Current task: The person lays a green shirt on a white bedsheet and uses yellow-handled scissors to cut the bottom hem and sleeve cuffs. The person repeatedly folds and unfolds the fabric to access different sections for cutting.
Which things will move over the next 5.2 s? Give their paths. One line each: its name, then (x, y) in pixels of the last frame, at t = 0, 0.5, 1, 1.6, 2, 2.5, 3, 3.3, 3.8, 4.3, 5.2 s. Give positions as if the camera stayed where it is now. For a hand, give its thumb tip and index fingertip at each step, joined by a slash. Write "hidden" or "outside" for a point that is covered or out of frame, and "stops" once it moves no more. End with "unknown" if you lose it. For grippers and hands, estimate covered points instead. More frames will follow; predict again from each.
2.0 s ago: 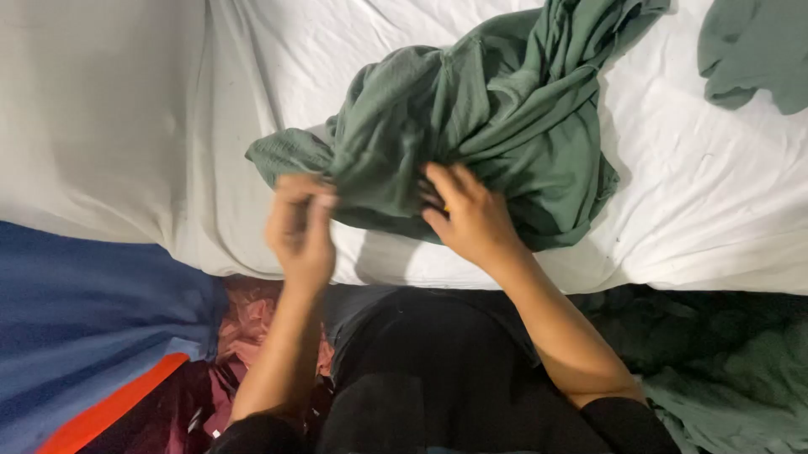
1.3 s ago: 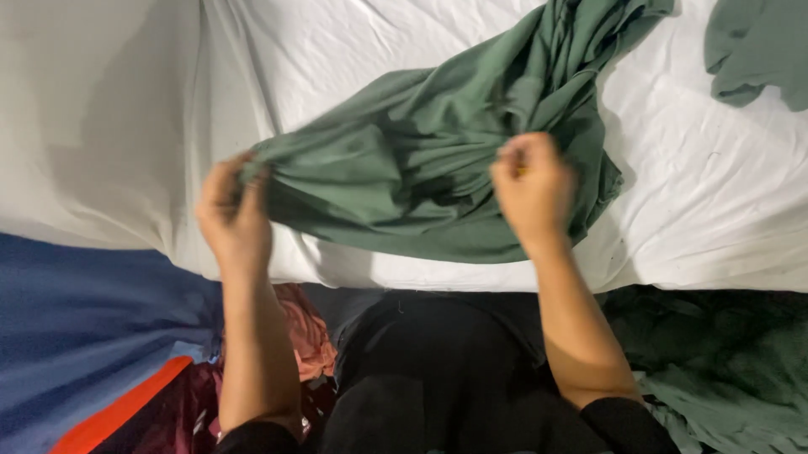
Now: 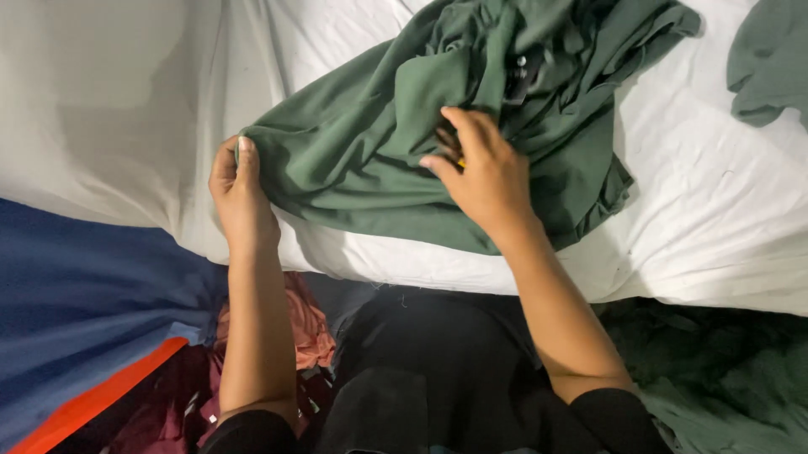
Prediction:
green shirt: (473, 132) (485, 130) (507, 127) (528, 127) (493, 144) (494, 140) (503, 148) (507, 150) (514, 145) (512, 143) (468, 141)
yellow-handled scissors: (454, 154) (664, 186) (588, 221) (532, 242) (554, 213) (532, 119) (565, 188) (593, 216) (583, 210) (589, 213) (598, 196)
left hand: (241, 142)/(253, 142) (237, 149)/(252, 155) (359, 208)/(354, 198) (427, 244)/(426, 209) (311, 224)/(323, 231) (457, 147)/(468, 114) (445, 200)/(436, 170) (427, 156)/(423, 126) (502, 205)/(504, 179) (449, 170)/(464, 145) (215, 18)/outside
right hand: (427, 163)/(445, 111) (645, 152)/(653, 159) (565, 187)/(570, 179) (507, 225)/(501, 216) (532, 186)/(543, 168) (510, 108)/(521, 102) (560, 152)/(560, 155) (588, 176)/(580, 189) (586, 171)/(561, 184) (583, 190)/(578, 182) (575, 165)/(576, 150)

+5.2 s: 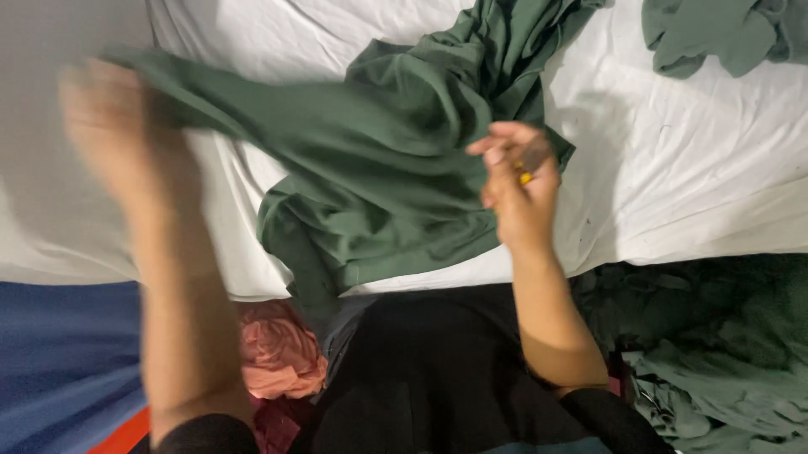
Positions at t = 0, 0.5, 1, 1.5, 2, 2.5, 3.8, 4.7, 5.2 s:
green shirt: (391, 145) (383, 138) (375, 160) (369, 134) (366, 135) outside (389, 122) (389, 110) (398, 146)
yellow-handled scissors: (523, 174) (551, 176) (680, 229) (560, 222) (595, 121) outside (683, 213) (619, 202) (668, 236)
left hand: (128, 77)/(77, 65) (349, 275)/(320, 225) (194, 223)/(184, 214) (267, 259)/(252, 228) (252, 161)/(252, 160) (120, 2)/(111, 17) (173, 213)/(159, 214) (226, 220)/(214, 202) (211, 263)/(204, 242)
right hand: (492, 149)/(495, 135) (526, 176)/(556, 142) (682, 213)/(670, 191) (531, 215)/(549, 194) (562, 85)/(579, 83) outside (637, 193)/(653, 186) (590, 180)/(603, 167) (628, 216)/(645, 197)

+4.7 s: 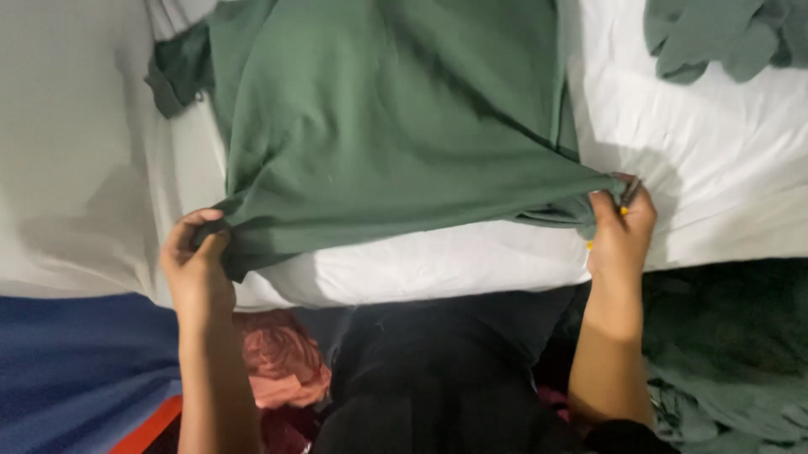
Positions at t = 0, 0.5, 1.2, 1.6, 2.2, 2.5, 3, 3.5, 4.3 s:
green shirt: (391, 120) (401, 156) (384, 156) stops
yellow-handled scissors: (621, 209) (672, 243) (429, 114) (422, 120) (460, 106) (498, 194) (496, 271) (512, 290) (476, 292)
left hand: (228, 230)/(216, 212) (213, 274)/(205, 253) (357, 247)/(354, 195) (367, 270)/(359, 258) (358, 272)/(354, 267) (369, 230)/(357, 220) (382, 321)/(358, 323) (333, 266)/(327, 257) (362, 330)/(343, 333)
right hand: (591, 188)/(605, 174) (631, 224)/(647, 204) (413, 126)/(424, 121) (407, 121)/(424, 118) (440, 106)/(437, 109) (469, 187)/(469, 193) (466, 264)/(462, 255) (487, 266)/(483, 268) (462, 285)/(467, 282)

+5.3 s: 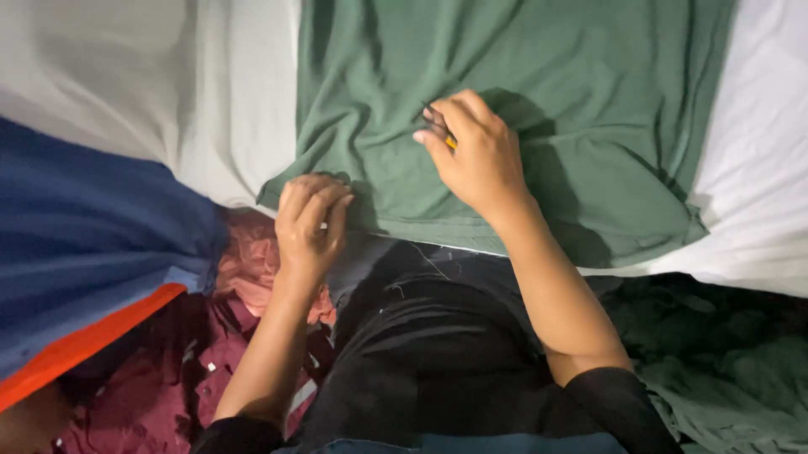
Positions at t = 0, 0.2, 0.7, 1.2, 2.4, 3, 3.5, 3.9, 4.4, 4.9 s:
green shirt: (505, 95) (505, 95) (505, 95) (506, 83) (509, 79) (507, 78) (503, 78) (503, 78) (496, 65) (528, 63)
yellow-handled scissors: (443, 132) (449, 125) (424, 176) (329, 192) (401, 135) (373, 289) (463, 159) (536, 180) (688, 232) (779, 266)
left hand: (352, 190)/(351, 187) (326, 176)/(319, 162) (320, 190)/(321, 195) (299, 178)/(302, 170) (342, 154)/(333, 129) (297, 151)/(303, 141) (375, 206)/(367, 184) (372, 235)/(364, 230) (266, 163)/(258, 157) (308, 212)/(275, 125)
right hand: (425, 137)/(433, 118) (429, 116)/(437, 117) (401, 165)/(403, 170) (340, 188)/(330, 188) (381, 135)/(384, 125) (374, 275)/(367, 279) (445, 144)/(438, 141) (519, 151)/(510, 150) (636, 221)/(679, 205) (747, 241)/(754, 231)

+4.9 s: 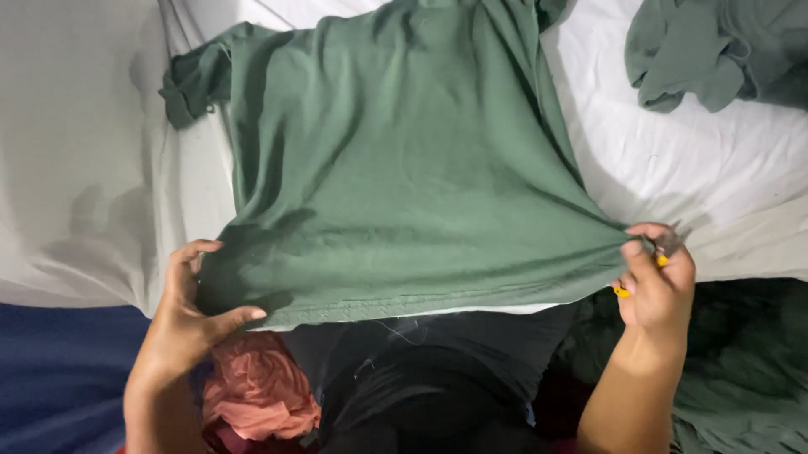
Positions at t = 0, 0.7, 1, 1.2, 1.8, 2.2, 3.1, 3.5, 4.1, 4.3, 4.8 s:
green shirt: (404, 158) (418, 63) (383, 140) (386, 152) (391, 167) (388, 165) (391, 156) stops
yellow-handled scissors: (656, 259) (787, 132) (613, 217) (621, 245) (634, 273) (606, 257) (486, 176) (452, 152) (544, 254) (508, 200) (503, 208)
left hand: (258, 313)/(218, 249) (62, 75)/(25, 39) (203, 211)/(191, 190) (209, 237)/(195, 212) (213, 263)/(200, 236) (226, 251)/(223, 234) (317, 266)/(319, 270) (321, 266)/(320, 269) (349, 286)/(342, 288) (302, 231)/(286, 207) (298, 220)/(275, 186)
right hand: (625, 245)/(629, 235) (780, 80)/(790, 76) (582, 203)/(587, 202) (586, 236)/(600, 232) (607, 267)/(623, 268) (586, 241)/(586, 239) (455, 163)/(460, 163) (440, 135)/(443, 137) (515, 241)/(507, 243) (492, 197)/(495, 188) (496, 188)/(499, 195)

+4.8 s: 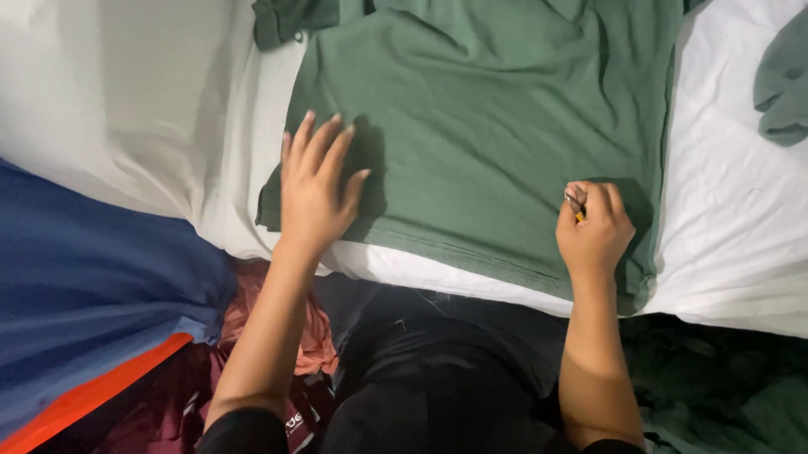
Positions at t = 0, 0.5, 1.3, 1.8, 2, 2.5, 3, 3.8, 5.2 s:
green shirt: (480, 126) (480, 126) (480, 126) (480, 126) (480, 126) (483, 141) (497, 150) (510, 159) (499, 163)
yellow-handled scissors: (576, 208) (589, 213) (551, 214) (432, 216) (393, 218) (388, 222) (373, 219) (418, 200) (389, 270)
left hand: (368, 173)/(355, 133) (407, 146)/(393, 114) (333, 179)/(327, 177) (362, 302)/(339, 314) (369, 312)/(345, 320) (312, 222)/(293, 217) (355, 255)/(345, 242) (338, 271)/(335, 263) (349, 285)/(354, 281)
right hand: (574, 185)/(575, 193) (594, 197)/(584, 187) (543, 198)/(535, 182) (418, 205)/(410, 201) (379, 208)/(372, 206) (372, 211)/(365, 211) (350, 232)/(353, 221) (391, 212)/(389, 207) (388, 259)/(375, 273)

